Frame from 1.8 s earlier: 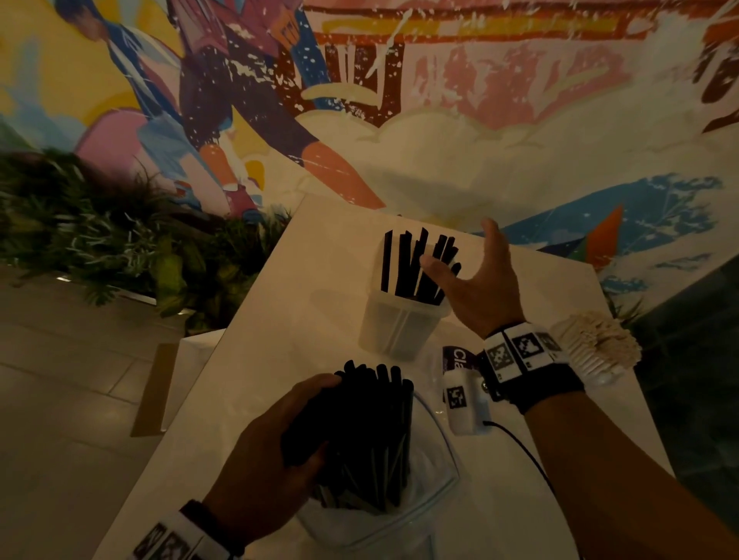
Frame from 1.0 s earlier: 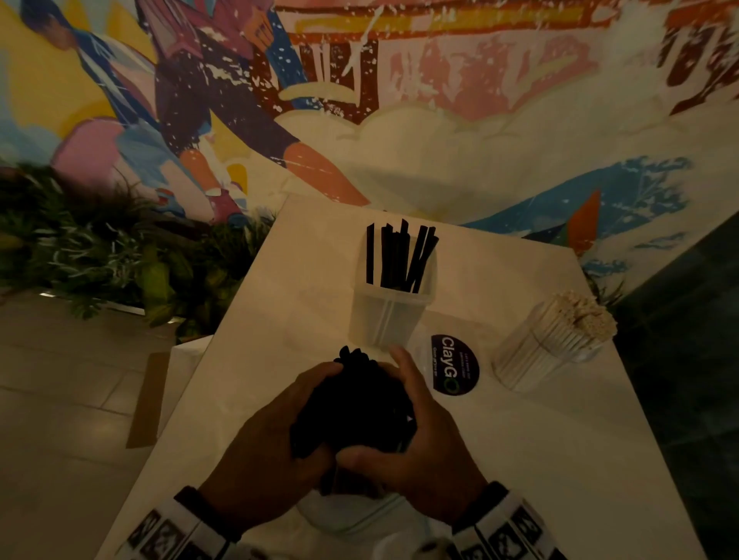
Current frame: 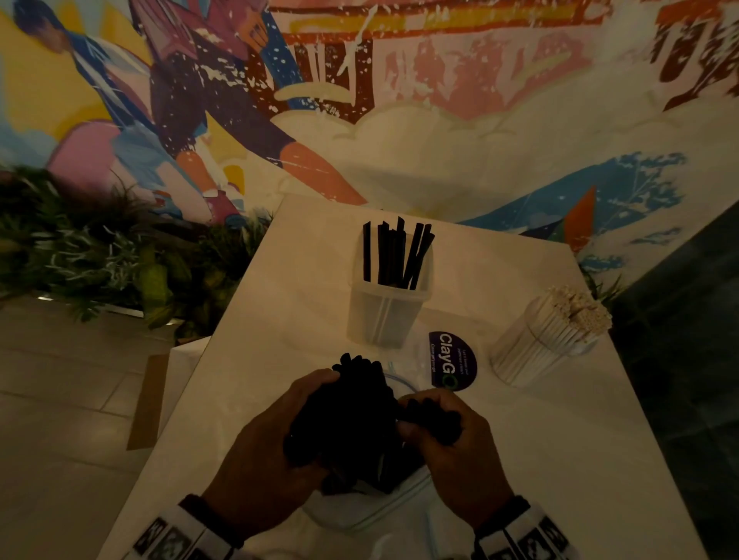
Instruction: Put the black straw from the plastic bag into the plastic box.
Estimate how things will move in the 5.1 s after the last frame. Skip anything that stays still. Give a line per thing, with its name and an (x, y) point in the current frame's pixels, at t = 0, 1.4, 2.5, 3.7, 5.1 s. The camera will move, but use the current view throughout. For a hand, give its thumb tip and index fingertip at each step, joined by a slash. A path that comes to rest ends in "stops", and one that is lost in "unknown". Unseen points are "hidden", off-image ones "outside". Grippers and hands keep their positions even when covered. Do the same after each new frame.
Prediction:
small bunch of black straws: (423, 430) (567, 220) (430, 256) hidden hidden
left hand: (333, 461)/(339, 373) (330, 451)/(336, 370) (326, 446)/(329, 372) (351, 466)/(342, 359) (335, 453)/(340, 372)
right hand: (400, 428)/(401, 415) (518, 213)/(556, 207) (413, 223)/(427, 256) (390, 438)/(383, 357) (413, 408)/(412, 406)

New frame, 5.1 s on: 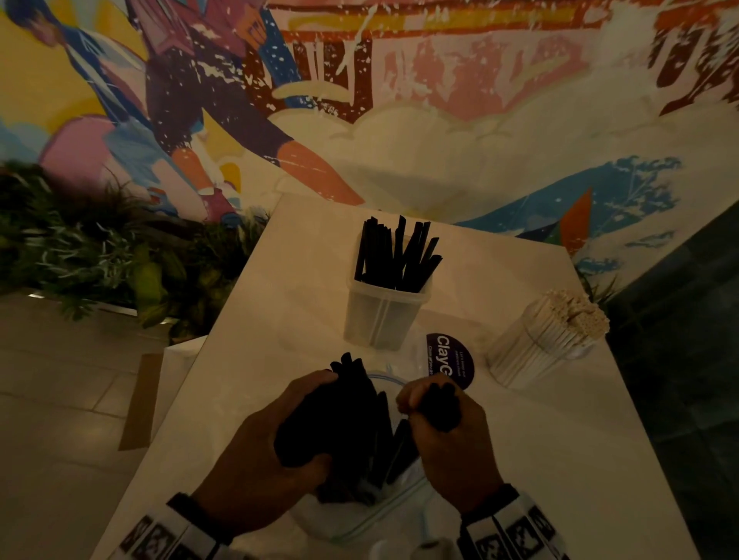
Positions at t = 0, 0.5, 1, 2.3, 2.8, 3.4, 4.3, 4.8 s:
small bunch of black straws: (424, 425) (423, 428) (484, 406) (435, 244) hidden hidden hidden hidden
left hand: (333, 458)/(339, 376) (326, 458)/(340, 379) (327, 458)/(340, 379) (328, 452)/(331, 377) (325, 453)/(328, 379) (316, 456)/(322, 380) (323, 440)/(332, 383) (349, 469)/(338, 387)
right hand: (411, 412)/(410, 411) (408, 401)/(407, 422) (463, 404)/(479, 399) (411, 219)/(451, 189) unknown

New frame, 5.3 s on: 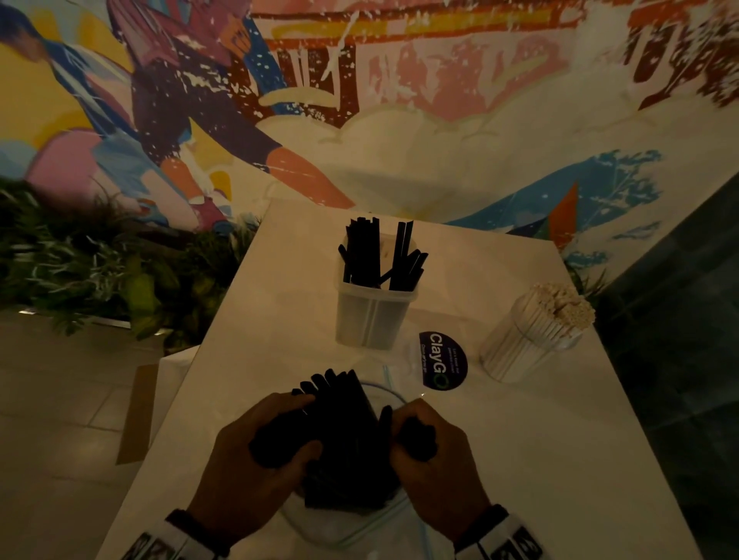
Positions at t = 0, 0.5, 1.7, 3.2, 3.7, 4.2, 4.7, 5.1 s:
small bunch of black straws: (411, 442) (421, 434) (532, 287) (406, 252) hidden hidden hidden hidden
left hand: (317, 453)/(316, 398) (321, 452)/(324, 406) (321, 445)/(323, 410) (311, 452)/(313, 408) (309, 451)/(313, 408) (311, 444)/(312, 405) (339, 467)/(324, 367) (358, 453)/(351, 382)
right hand: (386, 438)/(389, 442) (400, 435)/(396, 436) (484, 289)/(532, 269) (390, 227)/(410, 230) (372, 218)/(386, 202) (354, 366)/(344, 280) (352, 461)/(367, 365) (358, 444)/(362, 383)

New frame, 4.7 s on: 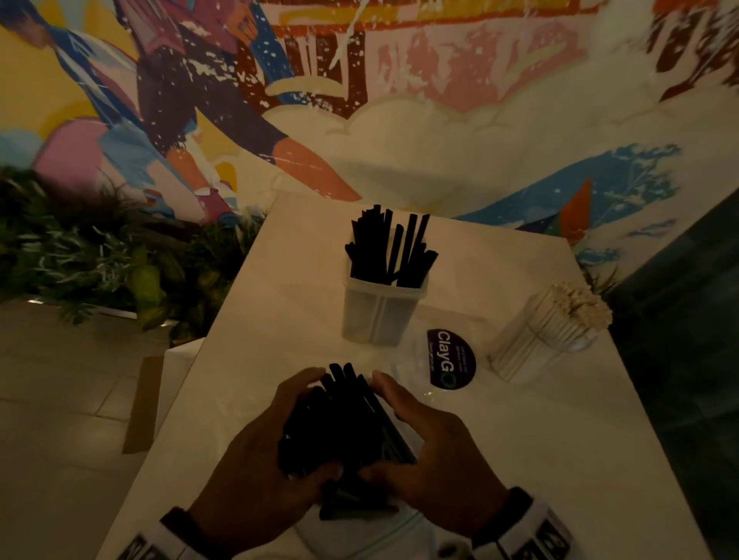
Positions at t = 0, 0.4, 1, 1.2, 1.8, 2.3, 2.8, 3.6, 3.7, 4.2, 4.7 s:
small bunch of black straws: hidden hidden (379, 439) (398, 446) (425, 432) (405, 446) (419, 429) (488, 166) (448, 195) (419, 246) (402, 261)
left hand: (344, 473)/(329, 368) (363, 460)/(357, 384) (354, 463)/(355, 407) (349, 464)/(351, 407) (342, 461)/(347, 401) (339, 457)/(347, 399) (340, 461)/(346, 405) (336, 458)/(339, 408) (336, 456)/(339, 406) stops
right hand: (357, 466)/(374, 367) (364, 449)/(368, 385) (358, 451)/(357, 417) (367, 457)/(376, 438) (414, 440)/(408, 429) (383, 454)/(378, 444) (394, 429)/(397, 426) (459, 150)/(488, 126) (427, 186)/(441, 162) (406, 188)/(418, 233) (384, 226)/(398, 220)

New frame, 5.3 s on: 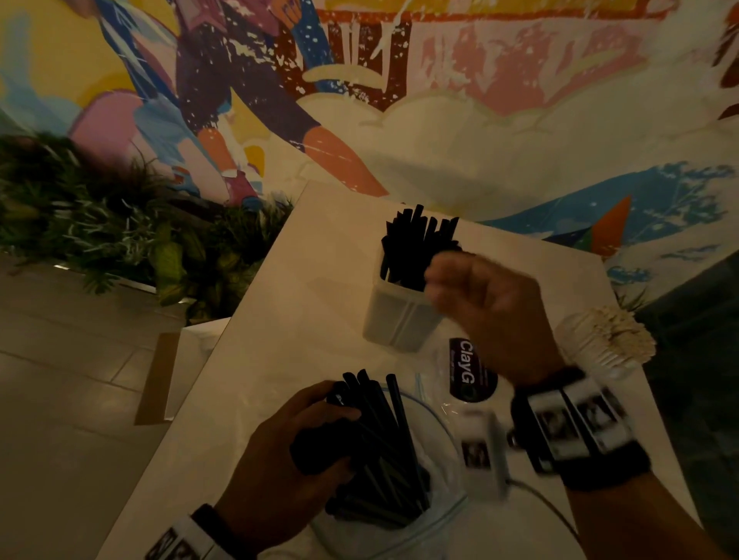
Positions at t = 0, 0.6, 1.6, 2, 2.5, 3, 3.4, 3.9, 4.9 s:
large bundle of black straws: (365, 451) (378, 465) (374, 479) (374, 477) (374, 474) (376, 477) (367, 462) (362, 461) (359, 460)
small bunch of black straws: hidden hidden (463, 483) (466, 457) (451, 454) (477, 457) (620, 363) (495, 200) (454, 215)
left hand: (359, 467)/(364, 411) (377, 483)/(381, 401) (372, 488)/(380, 436) (371, 486)/(378, 434) (368, 487)/(376, 438) (370, 482)/(376, 430) (359, 465)/(362, 418) (350, 465)/(356, 422) (349, 463)/(352, 422)
right hand: (429, 290)/(430, 265) (386, 487)/(392, 424) (438, 473)/(439, 454) (438, 434)/(453, 411) (404, 437)/(436, 442) (441, 442)/(463, 449) (608, 331)/(642, 322) (468, 165)/(494, 152) (431, 177)/(444, 177)

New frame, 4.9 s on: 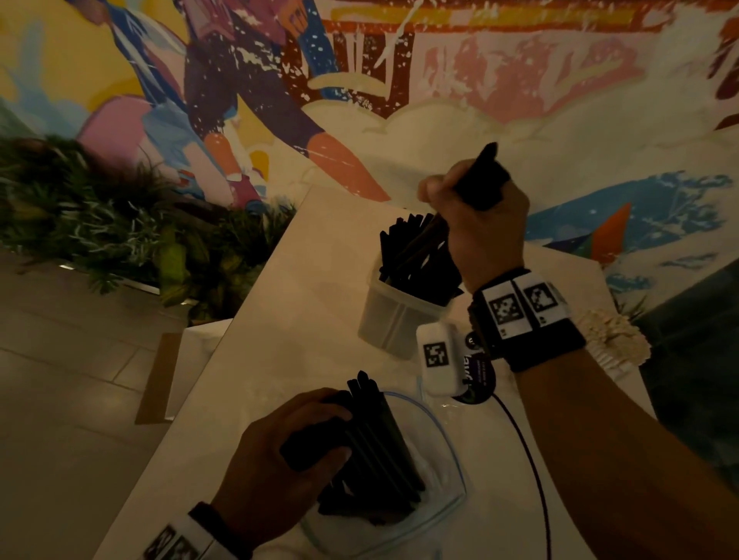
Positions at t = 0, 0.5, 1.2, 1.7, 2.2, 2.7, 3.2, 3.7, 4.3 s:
small bunch of black straws: (453, 217) (471, 224) (479, 210) (442, 259) hidden hidden hidden hidden hidden
small bunch of black straws: hidden hidden hidden hidden hidden hidden (399, 439) (431, 437) (440, 433)
left hand: (348, 455)/(352, 416) (346, 456)/(352, 413) (349, 454)/(353, 414) (348, 454)/(351, 412) (348, 455)/(353, 416) (359, 460)/(348, 385) (378, 460)/(379, 391) (361, 454)/(368, 399) (356, 457)/(361, 402)
right hand: (431, 181)/(443, 181) (446, 200)/(457, 209) (454, 188)/(462, 182) (420, 226)/(466, 204) (391, 251)/(406, 237) (383, 470)/(392, 369) (384, 426)/(371, 394) (403, 426)/(412, 414) (410, 419)/(435, 414)

